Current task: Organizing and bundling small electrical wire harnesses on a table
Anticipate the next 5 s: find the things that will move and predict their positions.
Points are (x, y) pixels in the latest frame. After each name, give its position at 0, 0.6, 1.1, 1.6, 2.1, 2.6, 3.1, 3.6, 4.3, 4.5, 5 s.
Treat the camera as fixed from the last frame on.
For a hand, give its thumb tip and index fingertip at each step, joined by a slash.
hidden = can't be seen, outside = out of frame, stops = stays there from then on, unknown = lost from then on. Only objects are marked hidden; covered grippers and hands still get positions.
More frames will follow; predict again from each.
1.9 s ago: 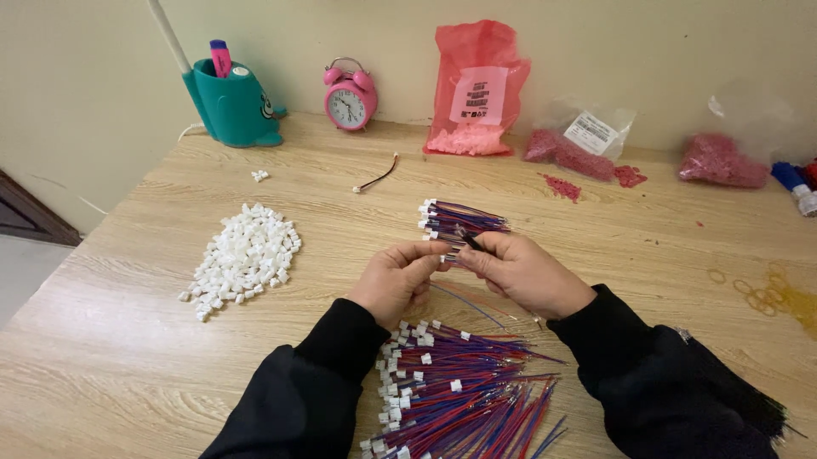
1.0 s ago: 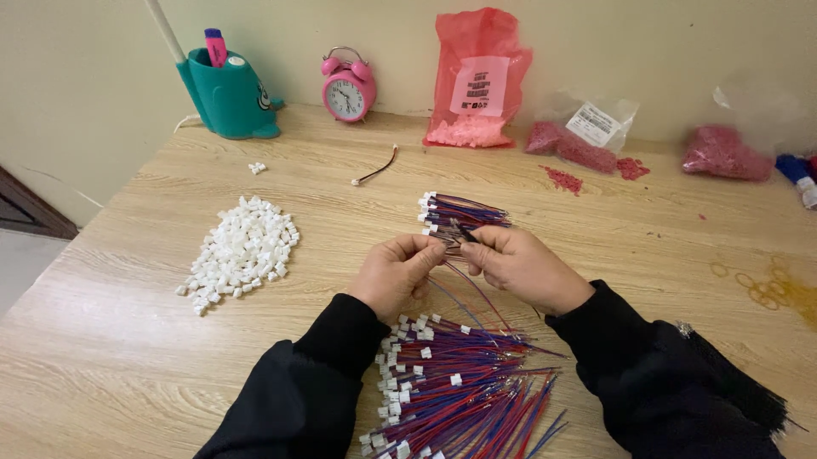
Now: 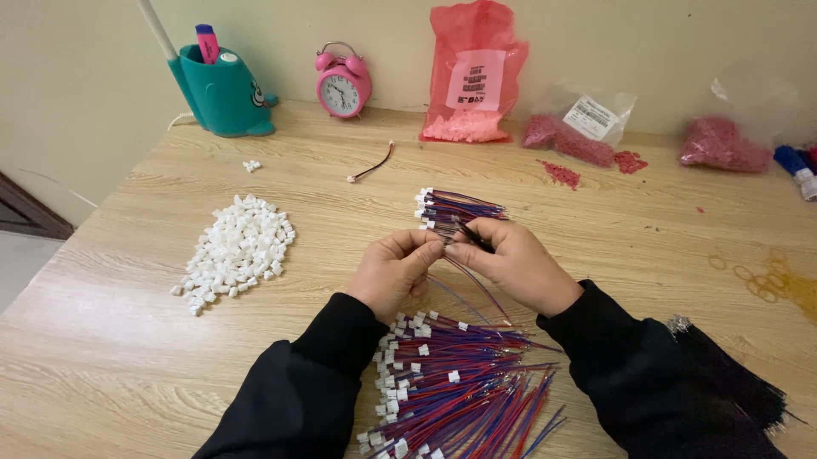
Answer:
small bunch of black wires: (476, 238) (478, 231) (478, 233) (476, 238) (474, 238) (471, 239) (473, 240) (544, 182) (555, 236) (544, 258) (495, 250)
red-blue wire harness with white connector: (460, 278) (460, 280) (461, 280) (462, 284) (456, 283) (459, 284) (459, 287) (439, 261) (406, 272) (434, 286) (448, 344)
red-blue-black wire harness with white connector: hidden hidden hidden (569, 274) (569, 274) (569, 274) (569, 274) (569, 274) (569, 274) (513, 267) (474, 293)
left hand: (442, 240)/(444, 241) (434, 244)/(437, 238) (432, 244)/(437, 236) (440, 245)/(442, 234) (441, 244)/(442, 234) (443, 246)/(447, 238) (444, 247)/(446, 237) (422, 233)/(423, 222) (394, 204)/(416, 218) (425, 219)/(429, 223) (470, 255)/(476, 237)
right hand: (448, 249)/(448, 245) (456, 246)/(457, 243) (454, 249)/(457, 246) (457, 252)/(461, 253) (458, 253)/(462, 256) (461, 252)/(459, 254) (458, 249)/(458, 248) (524, 179)/(509, 197) (545, 240)/(540, 237) (525, 273)/(540, 270) (470, 258)/(485, 276)

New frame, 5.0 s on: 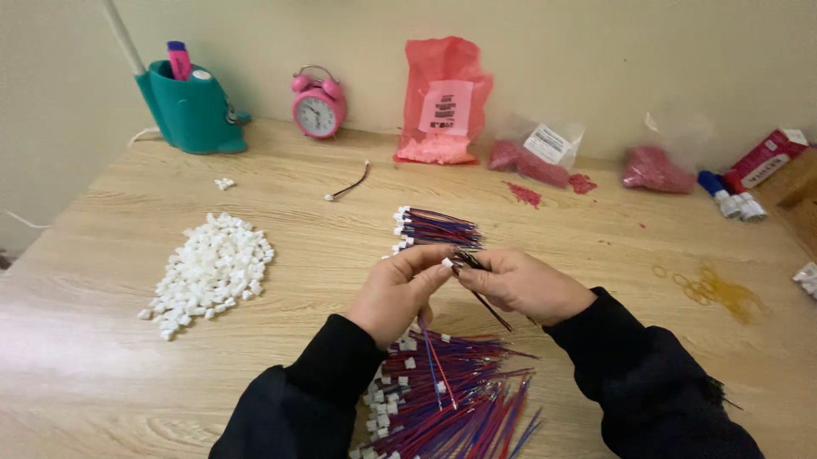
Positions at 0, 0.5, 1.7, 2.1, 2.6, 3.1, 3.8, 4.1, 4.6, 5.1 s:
small bunch of black wires: (474, 263) (463, 255) (453, 256) (438, 243) (442, 253) (454, 244) (444, 240) (450, 244) stops
red-blue wire harness with white connector: (431, 354) (419, 320) (451, 290) (425, 260) (427, 266) (425, 261) (433, 274) (426, 266) stops
red-blue-black wire harness with white connector: (480, 296) (468, 283) (437, 230) stops
left hand: (450, 268)/(454, 251) (420, 248)/(424, 247) (405, 245)/(412, 241) (403, 256)/(408, 244) (411, 254)/(415, 251) (410, 253)/(414, 247) (416, 256)/(417, 255) (416, 257)/(418, 252) (402, 254)/(407, 242) (404, 254)/(408, 242)
right hand: (451, 271)/(465, 287) (439, 267)/(445, 270) (431, 277)/(434, 278) (435, 246)/(430, 260) (434, 256)/(428, 267) (433, 253)/(432, 259) (430, 242)/(432, 263) (427, 259)/(430, 262) stops

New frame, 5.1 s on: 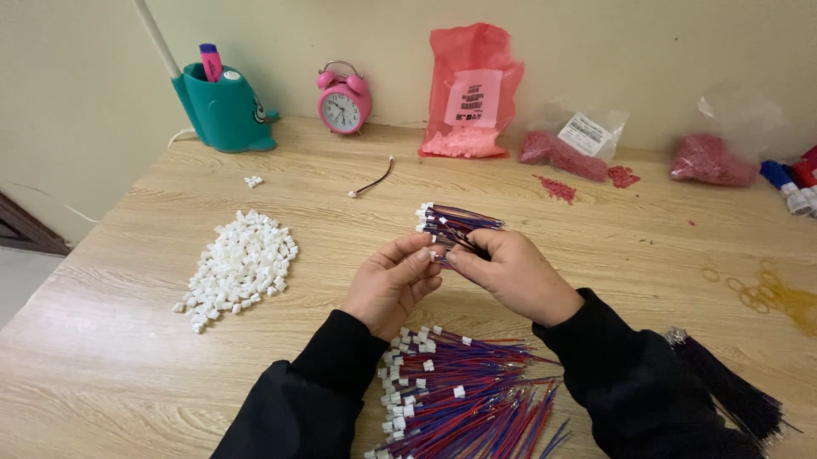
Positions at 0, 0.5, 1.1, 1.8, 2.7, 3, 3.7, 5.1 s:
small bunch of black wires: (475, 247) (467, 251) (478, 305) (486, 284) (466, 258) (478, 245) (483, 250) (478, 253)
red-blue wire harness with white connector: (508, 353) (508, 353) (508, 353) (494, 324) (456, 274) (457, 270) (452, 264) (449, 263)
left hand: (426, 253)/(431, 241) (436, 258)/(436, 244) (435, 265)/(433, 240) (467, 299)/(470, 282) (443, 262)/(444, 259) (437, 259)/(442, 255) (429, 255)/(437, 248) (430, 254)/(438, 248)
right hand: (452, 258)/(451, 262) (449, 253)/(455, 264) (469, 322)/(471, 319) (469, 301)/(483, 304) (467, 266)/(460, 272) (458, 250)/(457, 257) (461, 260)/(461, 260) (458, 258)/(460, 262)

